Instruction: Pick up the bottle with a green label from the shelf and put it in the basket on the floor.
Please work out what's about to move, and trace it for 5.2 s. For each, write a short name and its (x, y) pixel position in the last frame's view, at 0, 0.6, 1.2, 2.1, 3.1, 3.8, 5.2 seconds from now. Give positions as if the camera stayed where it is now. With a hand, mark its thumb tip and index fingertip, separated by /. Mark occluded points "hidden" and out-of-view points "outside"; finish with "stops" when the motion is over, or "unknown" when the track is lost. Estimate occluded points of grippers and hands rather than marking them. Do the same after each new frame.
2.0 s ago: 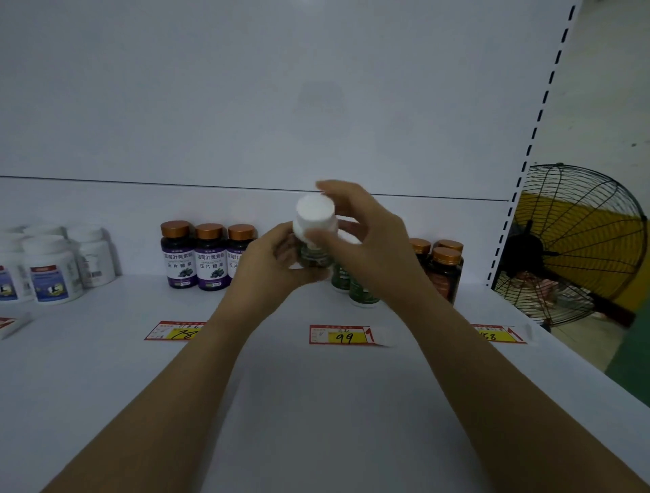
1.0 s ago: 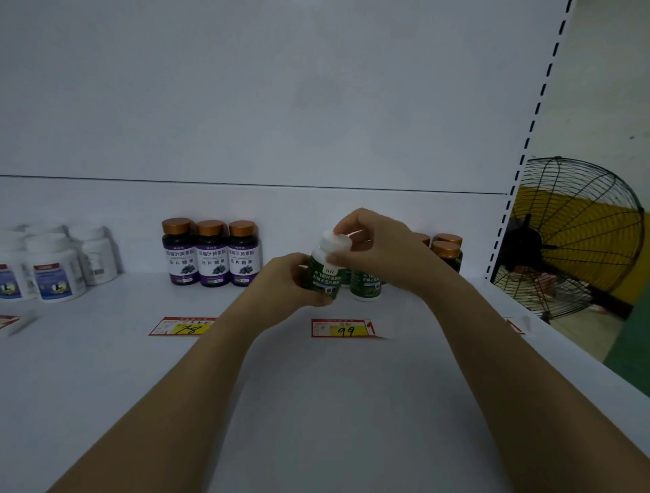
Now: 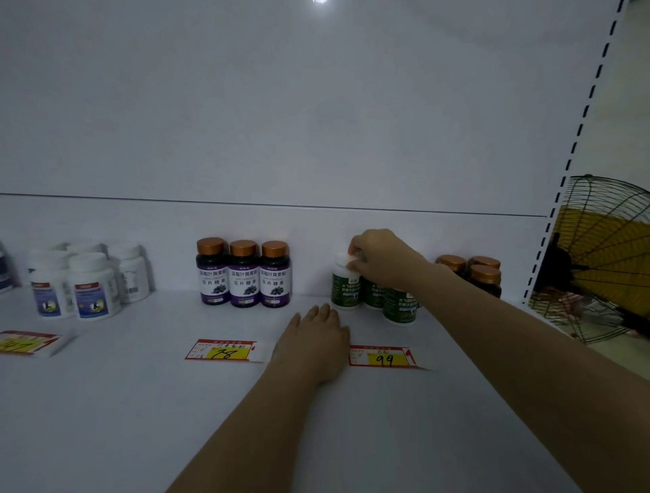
white bottle with green label: (373, 289) (379, 254) (382, 279) (383, 273) (389, 276) (386, 285) (390, 296)
left hand: (344, 324)/(333, 299) (348, 320)/(332, 296) (399, 322)/(397, 304) (400, 319)/(392, 289) (406, 311)/(385, 280) (403, 320)/(390, 289) (402, 339)/(406, 318)
right hand: (348, 258)/(352, 247) (374, 233)/(376, 220) (374, 237)/(374, 251) (388, 237)/(381, 234) (402, 235)/(388, 232) (391, 248)/(385, 245) (390, 257)/(384, 266)

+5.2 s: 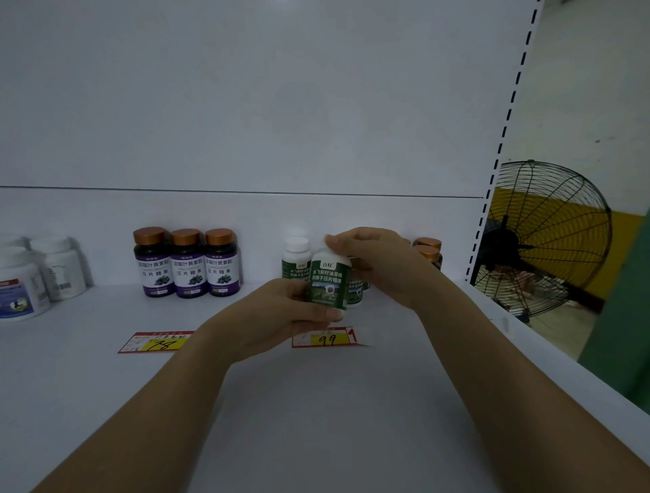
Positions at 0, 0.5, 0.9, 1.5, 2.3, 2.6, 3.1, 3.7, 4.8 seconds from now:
white bottle with green label: (329, 278) (321, 270) (286, 239) (329, 267) (318, 251) (319, 267) (316, 250) (321, 264) (322, 265)
white bottle with green label: (363, 270) (363, 270) (363, 270) (363, 270) (363, 270) (363, 270) (363, 270) (363, 270) (352, 230)
left hand: (337, 318)/(344, 298) (333, 310)/(330, 278) (286, 241)/(277, 208) (330, 259)/(335, 274) (339, 295)/(331, 276) (335, 314)/(323, 278) (316, 290)/(300, 266) (294, 310)/(282, 287) (297, 305)/(283, 288)
right hand: (327, 240)/(326, 249) (322, 237)/(318, 241) (280, 257)/(288, 220) (314, 226)/(319, 242) (314, 225)/(327, 218) (320, 230)/(327, 224) (317, 223)/(329, 223) (320, 245)/(321, 233) (345, 201)/(355, 197)

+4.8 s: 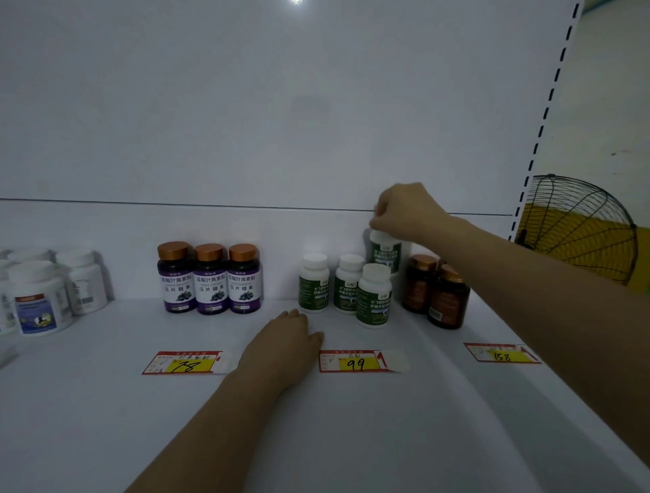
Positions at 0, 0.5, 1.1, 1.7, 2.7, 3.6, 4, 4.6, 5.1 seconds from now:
white bottle with green label: (385, 250) (356, 268) (352, 290) (355, 294) (352, 277) (359, 274) (358, 280) (359, 282) (323, 267)
left hand: (322, 326)/(306, 306) (367, 320)/(363, 287) (365, 336)/(360, 311) (366, 336)/(362, 306) (373, 315)/(352, 276) (372, 320)/(367, 292) (370, 318)/(358, 287) (371, 318)/(361, 293) (325, 286)/(313, 241)
right hand: (372, 218)/(381, 214) (338, 218)/(355, 231) (344, 247)/(342, 266) (350, 247)/(344, 263) (360, 239)/(350, 232) (368, 245)/(354, 234) (365, 245)/(352, 243) (363, 247)/(350, 256) (319, 294)/(321, 247)

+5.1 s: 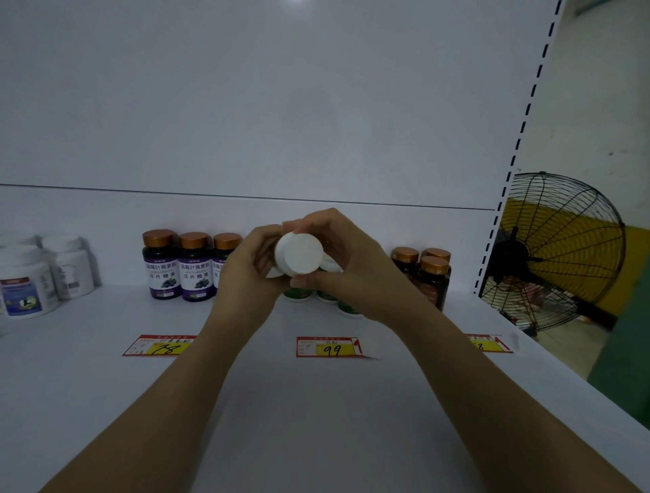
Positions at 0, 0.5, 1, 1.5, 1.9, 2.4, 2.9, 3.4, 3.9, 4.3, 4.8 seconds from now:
white bottle with green label: (298, 254) (333, 253) (334, 289) (332, 276) (347, 221) (363, 253) (360, 263) (363, 268) stops
brown bottle with orange cap: (432, 284) (432, 284) (432, 284) (432, 284) (432, 284) (432, 284) (432, 284) (432, 284) (490, 287) (490, 291) (529, 268)
left hand: (302, 274)/(290, 230) (346, 295)/(339, 271) (337, 276)/(345, 300) (337, 321)/(335, 283) (311, 300)/(301, 277) (298, 316)/(280, 292) (297, 318)/(280, 293) (313, 290)/(307, 297) (429, 309)/(409, 282) (429, 325)/(402, 303) (458, 304)/(431, 281)
right hand: (293, 280)/(296, 234) (332, 227)/(326, 237) (331, 250)/(329, 272) (333, 245)/(336, 243) (348, 195)/(356, 194) (353, 241)/(365, 230) (351, 242)/(363, 249) (429, 224)/(428, 224) (422, 257)/(428, 254) (426, 263)/(428, 254) (444, 226)/(442, 229)

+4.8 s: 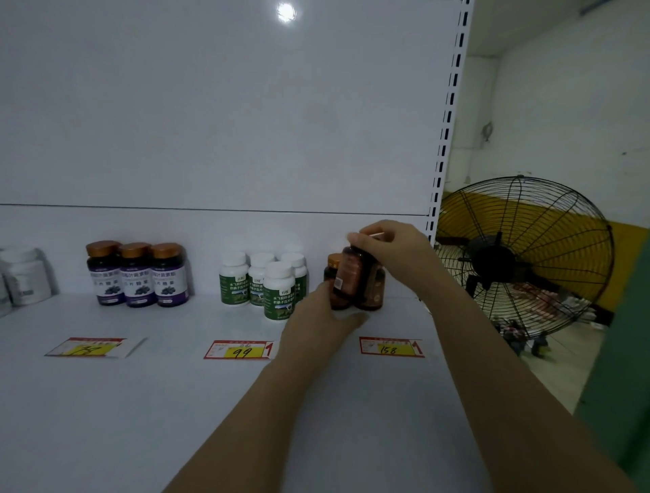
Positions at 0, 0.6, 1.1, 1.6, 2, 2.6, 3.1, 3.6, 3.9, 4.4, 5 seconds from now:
brown bottle with orange cap: (353, 270) (358, 270) (353, 266) (354, 263) (351, 275) (379, 277) (368, 293) (118, 303) outside hidden hidden
left hand: (366, 308)/(347, 286) (381, 302)/(367, 290) (375, 300)/(364, 287) (373, 299)/(345, 274) (374, 309)/(356, 298) (371, 331)/(348, 302) (324, 334)/(306, 328) (84, 354)/(71, 354) outside unknown
right hand: (348, 232)/(356, 235) (364, 233)/(355, 251) (361, 228)/(349, 232) (376, 233)/(355, 227) (367, 241)/(350, 238) (360, 253)/(366, 234) (348, 269)/(352, 250) (92, 276)/(113, 258) outside unknown

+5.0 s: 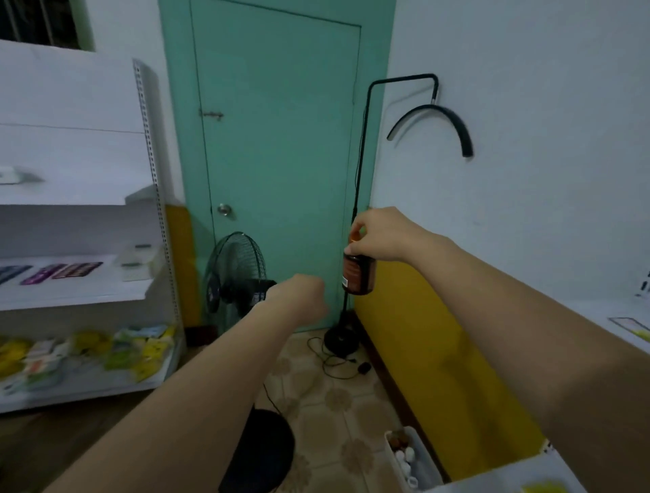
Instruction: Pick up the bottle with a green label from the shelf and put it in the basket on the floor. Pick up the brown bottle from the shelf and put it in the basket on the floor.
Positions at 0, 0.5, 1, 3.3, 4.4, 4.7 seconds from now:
brown bottle with orange cap: (359, 264) (372, 252) (404, 288) (412, 347) hidden hidden
left hand: (320, 301)/(314, 298) (347, 274)/(343, 275) (387, 303)/(386, 301) (415, 314)/(415, 314) (634, 279)/(649, 277) unknown
right hand: (344, 247)/(352, 238) (364, 248)/(373, 245) (405, 284)/(409, 283) (437, 312)/(440, 312) outside unknown

